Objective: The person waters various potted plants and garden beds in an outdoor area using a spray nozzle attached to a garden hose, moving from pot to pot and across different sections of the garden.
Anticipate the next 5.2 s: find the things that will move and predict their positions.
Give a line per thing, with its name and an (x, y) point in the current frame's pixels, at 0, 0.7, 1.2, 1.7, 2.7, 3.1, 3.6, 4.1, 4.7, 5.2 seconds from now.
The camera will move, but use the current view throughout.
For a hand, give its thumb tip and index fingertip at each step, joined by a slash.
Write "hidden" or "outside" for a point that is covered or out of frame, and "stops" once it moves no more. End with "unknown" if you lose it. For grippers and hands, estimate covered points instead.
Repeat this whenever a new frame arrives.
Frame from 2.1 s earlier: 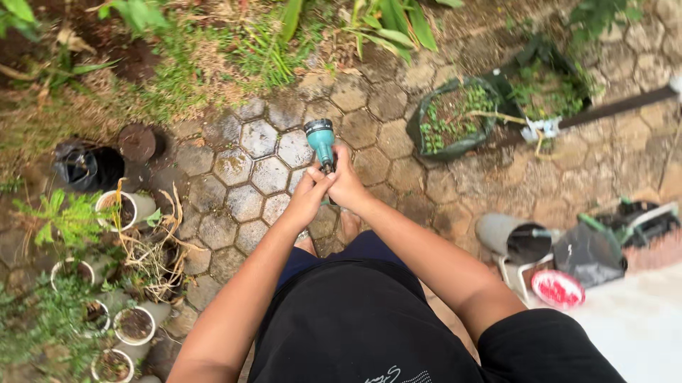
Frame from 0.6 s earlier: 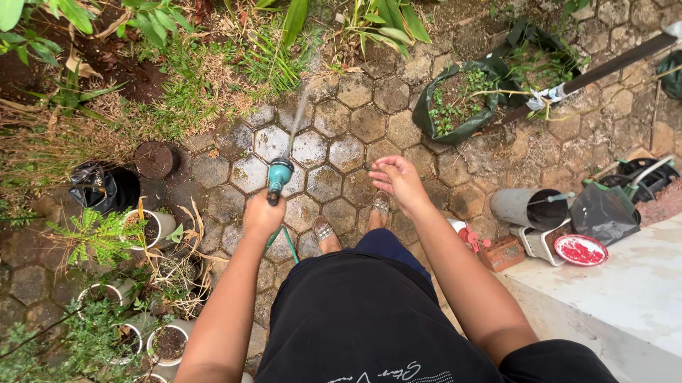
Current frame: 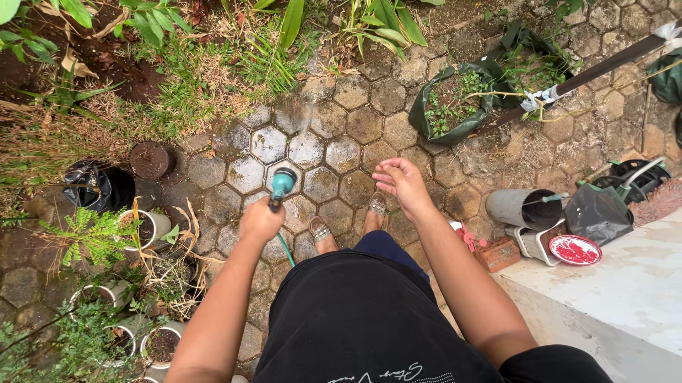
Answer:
teal garden hose spray nozzle: (281, 185) (293, 179) (315, 175) (338, 150) (393, 115) (374, 117) (365, 120) (376, 114) (343, 129) (320, 144)
left hand: (278, 206)/(274, 210) (292, 202)/(286, 201) (308, 197)/(300, 194) (323, 172)/(319, 169) (381, 137)/(373, 136) (369, 141)/(360, 142) (364, 140)/(356, 145) (375, 137)/(364, 139) (347, 153)/(339, 157) (327, 166)/(316, 169)
right hand: (388, 166)/(383, 165) (394, 169)/(390, 168) (395, 171)/(391, 170) (404, 169)/(399, 167) (441, 128)/(435, 128) (437, 117)/(431, 119) (433, 113)/(427, 116) (440, 116)/(434, 119) (434, 115)/(428, 118) (423, 117)/(417, 120)

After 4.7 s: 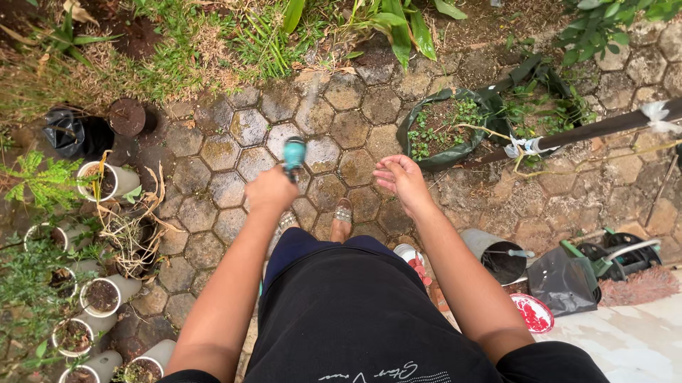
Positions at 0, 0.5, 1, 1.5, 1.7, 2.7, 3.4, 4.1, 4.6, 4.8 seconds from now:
teal garden hose spray nozzle: (293, 155) (266, 164) (259, 167) (242, 165) (223, 170) (250, 177) (266, 184) (254, 169) (276, 164) (283, 162)
left hand: (290, 181)/(283, 182) (268, 189)/(259, 188) (261, 192)/(254, 191) (248, 190)/(240, 190) (232, 192)/(223, 193) (255, 199)/(246, 201) (268, 206)/(260, 205) (261, 191)/(253, 192) (277, 187)/(269, 189) (283, 186)/(274, 187)
right hand: (389, 161)/(383, 162) (377, 161)/(372, 162) (383, 167)/(377, 167) (379, 167)/(374, 168) (381, 169)/(376, 169) (379, 166)/(373, 167) (374, 164)/(369, 165) (381, 165)/(375, 166) (388, 168)/(383, 168) (390, 169)/(384, 169)

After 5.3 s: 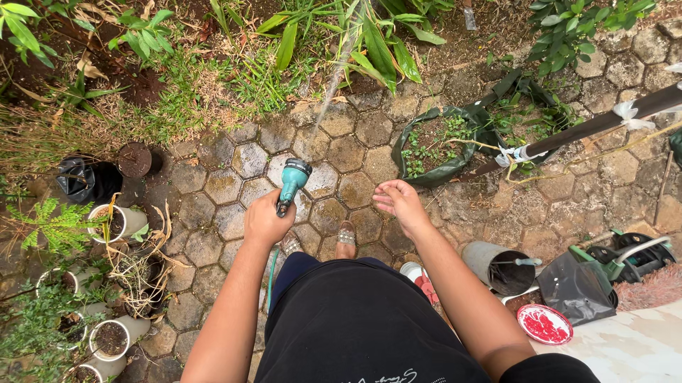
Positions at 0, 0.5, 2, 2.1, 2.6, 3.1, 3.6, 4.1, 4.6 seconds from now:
teal garden hose spray nozzle: (293, 181) (298, 180) (320, 186) (321, 185) (326, 189) (320, 185) (337, 190) stops
left hand: (292, 204)/(287, 201) (296, 202)/(291, 201) (316, 209)/(310, 206) (315, 208)/(310, 205) (318, 212)/(314, 209) (314, 206)/(308, 204) (327, 212)/(323, 210) stops

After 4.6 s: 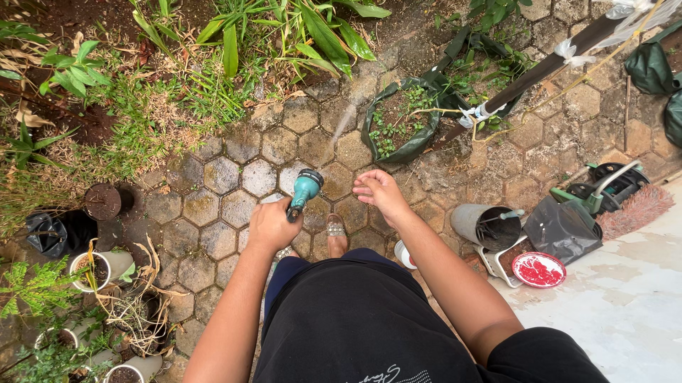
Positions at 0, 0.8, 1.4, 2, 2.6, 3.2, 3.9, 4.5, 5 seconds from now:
teal garden hose spray nozzle: (305, 189) (307, 192) (304, 188) (302, 184) (308, 187) (302, 185) (213, 213) (166, 264) (138, 288)
left hand: (299, 214)/(296, 213) (301, 217)/(297, 211) (300, 215)/(292, 212) (297, 210)/(291, 211) (303, 214)/(296, 212) (297, 211)/(291, 209) (221, 234)/(212, 237) (181, 279)/(184, 281) (156, 294)/(165, 299)
right hand: (364, 177)/(359, 179) (363, 178)/(359, 179) (363, 178)/(358, 180) (363, 179)/(359, 180) (363, 180)/(359, 181) (362, 178)/(358, 180) (337, 182)/(333, 183) (269, 202)/(267, 203) (245, 209)/(244, 210)

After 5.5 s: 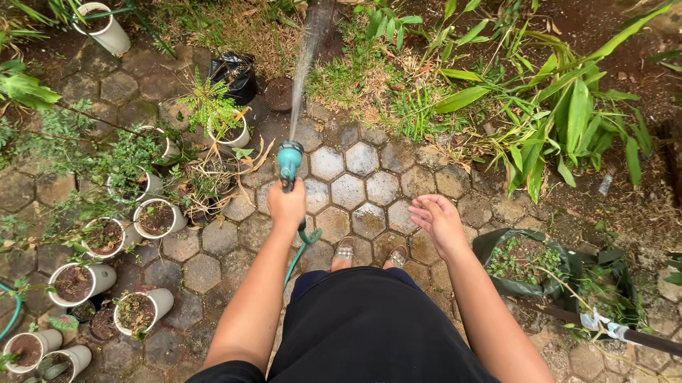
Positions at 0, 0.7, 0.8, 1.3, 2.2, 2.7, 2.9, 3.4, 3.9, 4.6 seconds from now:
teal garden hose spray nozzle: (289, 163) (247, 123) (250, 124) (252, 125) (288, 173) (288, 175) (306, 181) (311, 183) (327, 187) (337, 186)
left hand: (300, 180)/(296, 189) (263, 142)/(261, 155) (264, 142)/(263, 154) (266, 144)/(264, 157) (293, 190)/(290, 196) (293, 194)/(291, 199) (304, 199)/(299, 201) (311, 202)/(306, 205) (324, 206)/(319, 206) (332, 207)/(327, 208)
right hand: (427, 200)/(420, 199) (430, 204)/(424, 202) (431, 203)/(425, 202) (430, 205)/(424, 203) (433, 215)/(427, 214) (431, 214)/(425, 213) (432, 214)/(426, 213) (437, 216)/(430, 215) (438, 217)/(431, 215) (444, 220)/(438, 218)

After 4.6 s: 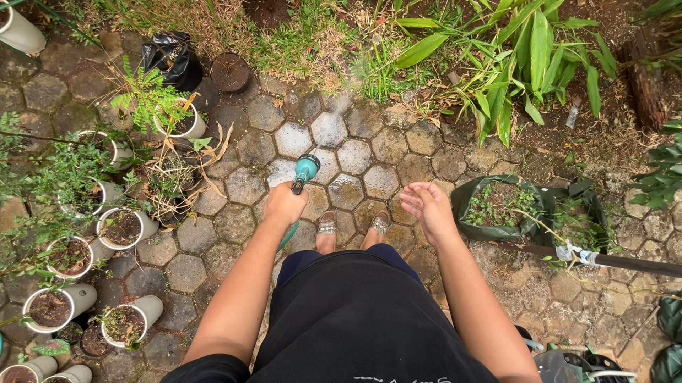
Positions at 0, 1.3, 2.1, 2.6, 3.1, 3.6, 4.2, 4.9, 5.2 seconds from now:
teal garden hose spray nozzle: (306, 170) (288, 158) (284, 159) (303, 158) (312, 158) (312, 149) (412, 148) (406, 199) (388, 217)
left hand: (303, 193)/(299, 194) (290, 180)/(286, 187) (288, 179)/(284, 187) (304, 176)/(301, 179) (317, 177)/(314, 175) (319, 171)/(314, 167) (406, 203)/(404, 162) (434, 269)/(393, 208) (416, 277)/(380, 228)
right hand: (419, 188)/(412, 186) (417, 184)/(410, 183) (416, 185)/(410, 184) (423, 188)/(416, 187) (426, 189)/(419, 188) (394, 180)/(388, 175) (404, 165)/(392, 157) (390, 212)/(390, 209) (380, 231)/(380, 232)

